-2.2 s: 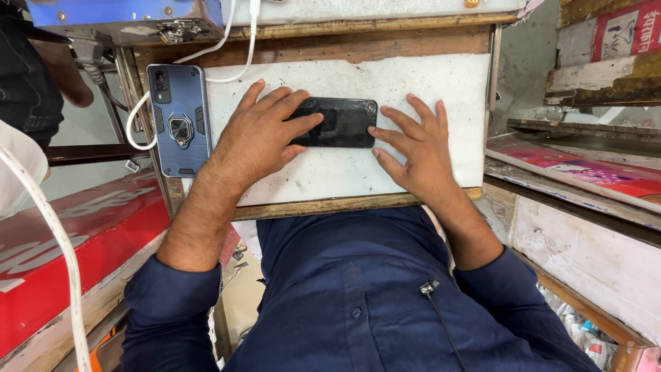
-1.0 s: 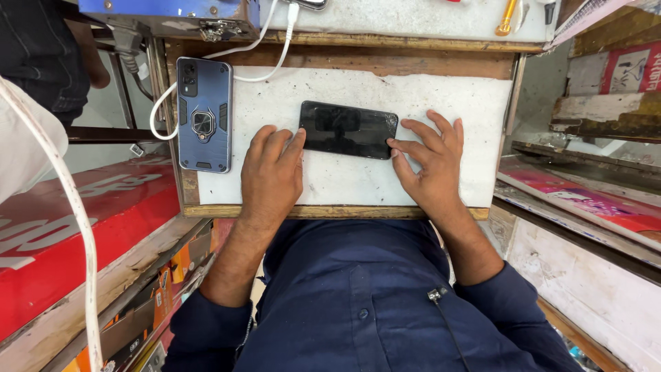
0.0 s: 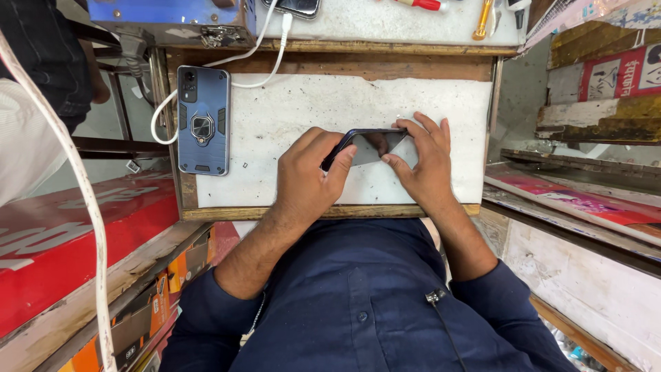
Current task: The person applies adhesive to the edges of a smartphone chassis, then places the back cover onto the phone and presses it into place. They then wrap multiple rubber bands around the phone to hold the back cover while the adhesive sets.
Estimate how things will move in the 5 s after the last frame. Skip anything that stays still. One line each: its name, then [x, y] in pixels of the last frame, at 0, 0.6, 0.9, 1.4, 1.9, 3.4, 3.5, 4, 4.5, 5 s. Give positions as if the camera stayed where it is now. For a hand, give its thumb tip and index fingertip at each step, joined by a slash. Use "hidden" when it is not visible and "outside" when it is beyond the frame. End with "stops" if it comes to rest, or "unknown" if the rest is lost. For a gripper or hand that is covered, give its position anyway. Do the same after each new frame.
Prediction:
black smartphone with cracked corner and blue back: [364, 146] [364, 160] [359, 148] [365, 150] [366, 147] [366, 157] [366, 158] [363, 152] stops
left hand: [352, 148]/[345, 142] [364, 167]/[358, 149] [353, 148]/[347, 128] [354, 149]/[353, 131] [354, 138]/[354, 123] [356, 188]/[357, 145] [356, 187]/[358, 147] [353, 187]/[355, 149] [344, 187]/[352, 147] [335, 178]/[351, 147]
right hand: [385, 160]/[400, 126] [372, 169]/[371, 146] [379, 148]/[378, 136] [385, 143]/[377, 135] [383, 136]/[380, 128] [400, 140]/[396, 132] [400, 140]/[396, 133] [400, 154]/[396, 122] [398, 158]/[392, 119] [388, 161]/[391, 118]

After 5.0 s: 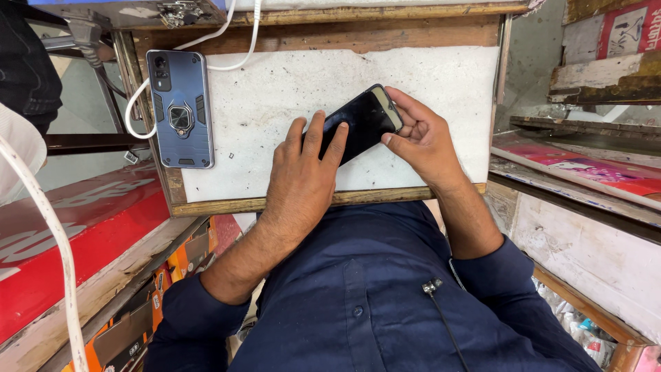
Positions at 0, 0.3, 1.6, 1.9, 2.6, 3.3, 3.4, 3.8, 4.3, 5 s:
black smartphone with cracked corner and blue back: [355, 127] [356, 127] [351, 131] [353, 143] [355, 143] [354, 140] [354, 140] [352, 149] [330, 120] [329, 125]
left hand: [327, 161]/[342, 125] [335, 170]/[345, 128] [318, 147]/[312, 132] [327, 158]/[321, 145] [327, 154]/[324, 144] [323, 147]/[323, 136] [323, 146]/[323, 135] [321, 147]/[318, 132] [309, 126]/[315, 123] [299, 127]/[296, 111]
right hand: [384, 138]/[387, 90] [385, 136]/[386, 91] [394, 129]/[390, 93] [396, 128]/[391, 109] [394, 120]/[389, 117] [394, 117]/[389, 116] [394, 117]/[389, 117] [382, 146]/[380, 134] [366, 126]/[354, 121] [360, 133]/[347, 124]

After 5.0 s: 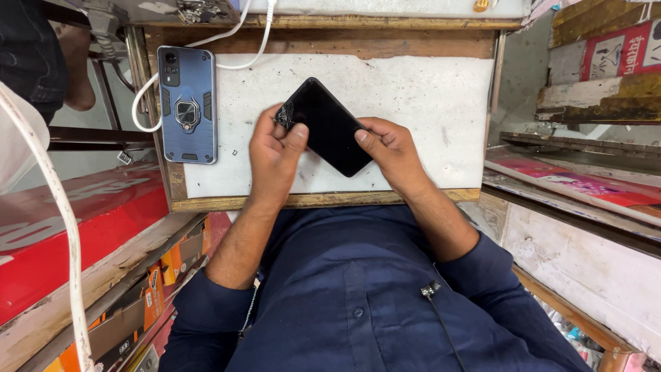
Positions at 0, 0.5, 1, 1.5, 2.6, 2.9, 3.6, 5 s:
black smartphone with cracked corner and blue back: [328, 126] [325, 129] [327, 127] [328, 132] [351, 161] [353, 158] [346, 152] [339, 154]
left hand: [299, 126]/[296, 111] [285, 113]/[282, 111] [208, 93]/[214, 100] [265, 115]/[259, 106] [338, 169]/[330, 149] [337, 158]/[330, 147] [330, 152]/[323, 141] [330, 159]/[323, 156]
right hand: [358, 135]/[346, 127] [357, 138]/[346, 129] [360, 138]/[349, 127] [362, 142]/[351, 132] [378, 166]/[372, 153] [375, 161]/[370, 150] [366, 156]/[362, 137] [359, 154]/[350, 144]

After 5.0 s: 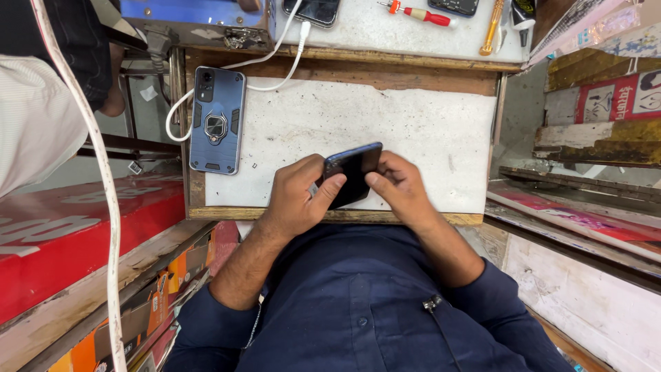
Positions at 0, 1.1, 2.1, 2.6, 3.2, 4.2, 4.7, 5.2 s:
black smartphone with cracked corner and blue back: [350, 174] [353, 197] [343, 157] [349, 141] [341, 152] [339, 140] [340, 139] [329, 130]
left hand: [342, 177]/[335, 175] [350, 203]/[336, 198] [318, 161]/[316, 142] [344, 168]/[337, 116] [337, 141]/[334, 136] [336, 130]/[339, 134] [339, 128]/[342, 132] [326, 119]/[332, 110]
right hand: [368, 175]/[360, 165] [367, 193]/[364, 180] [386, 140]/[380, 142] [378, 123]/[374, 125] [367, 126]/[363, 128] unknown

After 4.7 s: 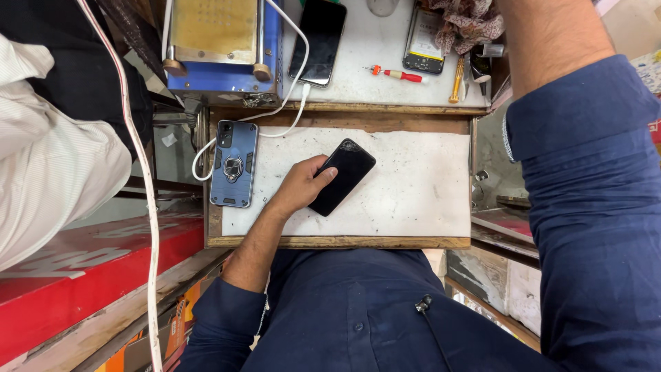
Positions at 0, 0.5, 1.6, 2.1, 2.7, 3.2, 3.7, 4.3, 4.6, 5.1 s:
black smartphone with cracked corner and blue back: [340, 177] [330, 170] [296, 187] [317, 154] [325, 162] [353, 160] [376, 153] [343, 159] [349, 174] [363, 165]
orange rubber band: hidden hidden [412, 168] [345, 175] [362, 181] [323, 174] [329, 182] [348, 186] [359, 188] [370, 179]
left hand: [338, 168]/[341, 171] [326, 161]/[331, 152] [290, 181]/[295, 155] [310, 157]/[305, 136] [323, 170]/[317, 149] [306, 174]/[300, 155] [282, 194]/[272, 201] [363, 173]/[348, 170] [352, 188]/[355, 177] [317, 177]/[308, 185]

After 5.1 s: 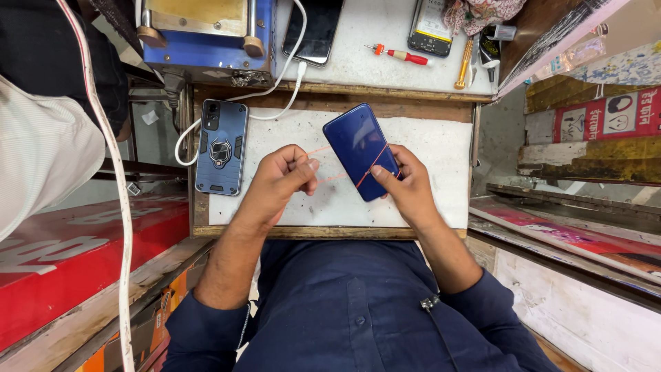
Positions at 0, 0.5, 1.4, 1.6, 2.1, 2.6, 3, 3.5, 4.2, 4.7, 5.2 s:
black smartphone with cracked corner and blue back: [362, 152] [341, 167] [352, 183] [350, 183] [348, 186] [367, 183] [359, 173] [348, 159] [357, 166] [362, 170] [347, 171]
orange rubber band: [370, 167] [347, 172] [350, 178] [350, 179] [347, 184] [367, 179] [359, 163] [344, 176] [353, 179] [362, 185] [344, 159]
left hand: [314, 164]/[304, 173] [341, 182]/[334, 163] [319, 179]/[318, 149] [300, 166]/[301, 138] [323, 201]/[309, 168] [322, 203]/[318, 178] [335, 199]/[332, 171] [320, 189]/[321, 158] [330, 196]/[330, 165] [344, 203]/[345, 182] [334, 192]/[335, 168]
right hand: [372, 170]/[374, 151] [357, 189]/[358, 173] [357, 184]/[355, 171] [355, 183]/[353, 167] [349, 187]/[353, 162] [374, 181]/[372, 169] [372, 166]/[365, 156] [370, 167]/[367, 144] [381, 171]/[372, 159] [377, 164]/[374, 136] [367, 165]/[362, 134]

